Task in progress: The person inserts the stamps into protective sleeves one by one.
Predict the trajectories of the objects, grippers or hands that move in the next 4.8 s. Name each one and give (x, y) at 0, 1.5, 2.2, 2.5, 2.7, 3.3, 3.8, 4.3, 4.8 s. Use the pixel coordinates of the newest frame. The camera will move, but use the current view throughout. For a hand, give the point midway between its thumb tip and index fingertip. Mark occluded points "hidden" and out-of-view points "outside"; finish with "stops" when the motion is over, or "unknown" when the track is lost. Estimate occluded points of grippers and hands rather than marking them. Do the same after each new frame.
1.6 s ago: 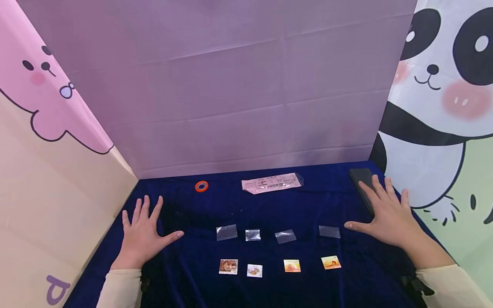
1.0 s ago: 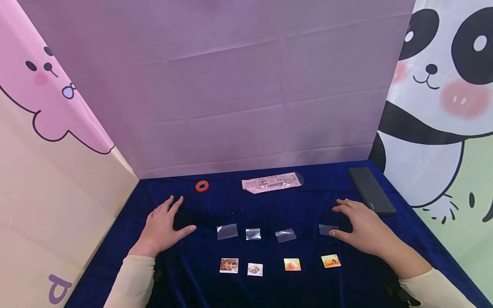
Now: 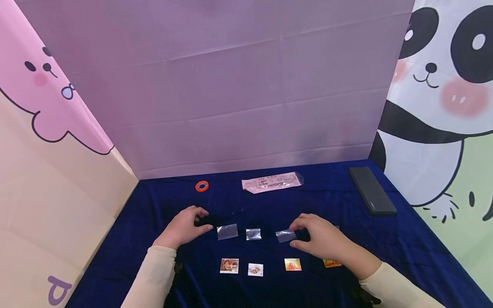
clear plastic stamp sleeve: (227, 232) (205, 231) (187, 228) (181, 226) (181, 225) (179, 219) (186, 203) (207, 191) (229, 183)
brown picture stamp: (230, 266) (230, 266) (230, 266) (230, 266) (229, 265) (231, 255) (244, 225) (259, 201) (267, 192)
left hand: (221, 218) (211, 225) (194, 225) (188, 222) (187, 221) (185, 217) (192, 202) (210, 190) (230, 181)
right hand: (298, 234) (260, 242) (246, 256) (242, 260) (242, 261) (246, 251) (259, 220) (273, 198) (279, 187)

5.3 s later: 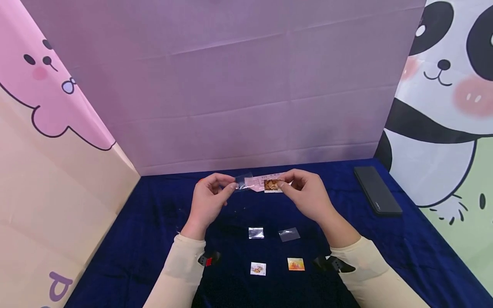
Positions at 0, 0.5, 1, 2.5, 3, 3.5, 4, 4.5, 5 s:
clear plastic stamp sleeve: (243, 181) (245, 184) (250, 189) (251, 192) (254, 190) (254, 192) (253, 190) (255, 191) (256, 193)
brown picture stamp: (273, 186) (274, 182) (273, 180) (269, 189) (269, 188) (265, 191) (263, 188) (261, 190) (259, 193)
left hand: (245, 182) (251, 186) (254, 190) stops
right hand: (287, 181) (288, 179) (288, 177) (285, 184) (284, 184) (281, 186) (283, 184) (281, 187) (279, 190)

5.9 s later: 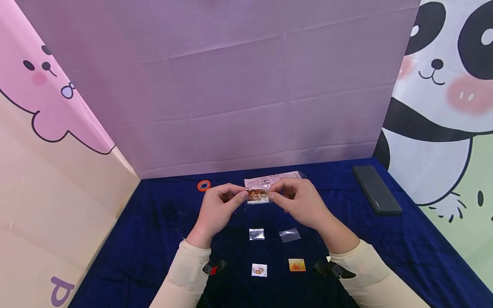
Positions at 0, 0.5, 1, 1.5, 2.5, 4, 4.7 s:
clear plastic stamp sleeve: (257, 196) (256, 197) (241, 192) (231, 195) (219, 201) (216, 224) (215, 227)
brown picture stamp: (257, 196) (257, 197) (241, 191) (230, 195) (219, 201) (215, 224) (215, 227)
left hand: (257, 192) (255, 192) (241, 186) (231, 190) (221, 198) (220, 215) (220, 220)
right hand: (278, 193) (277, 193) (276, 193) (277, 202) (275, 225) (268, 262) (269, 262)

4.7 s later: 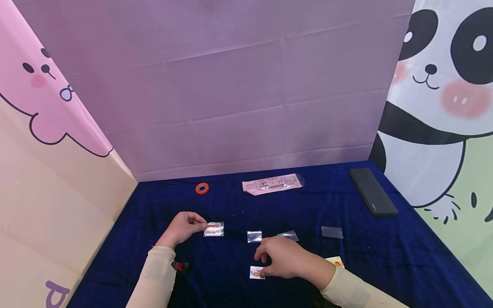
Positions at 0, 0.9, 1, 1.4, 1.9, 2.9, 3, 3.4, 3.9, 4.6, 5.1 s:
small white picture stamp: (257, 272) (258, 271) (258, 267) (257, 265) (259, 251) (273, 220) (275, 218) (280, 213) (285, 207) (291, 200) (290, 201)
left hand: (218, 223) (217, 223) (217, 223) (217, 220) (224, 215) (247, 213) (250, 213) (259, 219) (259, 223) (263, 232) (263, 235)
right hand: (267, 265) (269, 269) (269, 268) (269, 262) (270, 245) (284, 217) (286, 215) (291, 210) (294, 204) (302, 197) (300, 198)

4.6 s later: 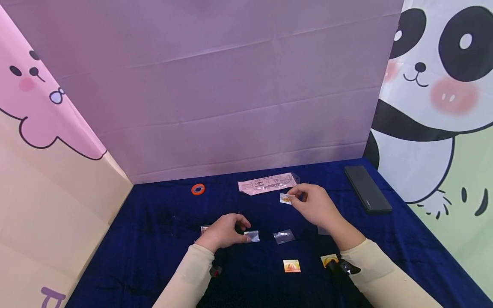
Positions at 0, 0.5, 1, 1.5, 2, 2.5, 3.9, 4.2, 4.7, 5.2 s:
small white picture stamp: (287, 198) (285, 200) (285, 200) (286, 200) (286, 199) (285, 199) (277, 202) (273, 204) stops
small clear plastic stamp sleeve: (252, 236) (253, 236) (253, 235) (255, 232) (252, 224) (249, 215) (250, 205) (251, 207) stops
left hand: (260, 231) (259, 234) (258, 234) (260, 229) (257, 222) (255, 213) (255, 204) (257, 205) stops
right hand: (297, 196) (295, 197) (295, 197) (296, 197) (296, 197) (295, 196) (287, 197) (284, 199) stops

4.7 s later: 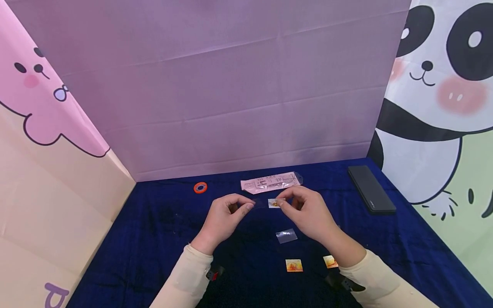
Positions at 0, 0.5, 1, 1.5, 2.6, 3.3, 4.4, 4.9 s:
small white picture stamp: (275, 204) (275, 204) (272, 205) (270, 208) (270, 209) (269, 211) (266, 215) (270, 210)
small clear plastic stamp sleeve: (256, 204) (258, 205) (258, 206) (259, 206) (262, 210) (262, 211) (263, 214) (262, 210)
right hand: (287, 199) (287, 199) (284, 202) (283, 204) (283, 206) (282, 206) (278, 210) (282, 206)

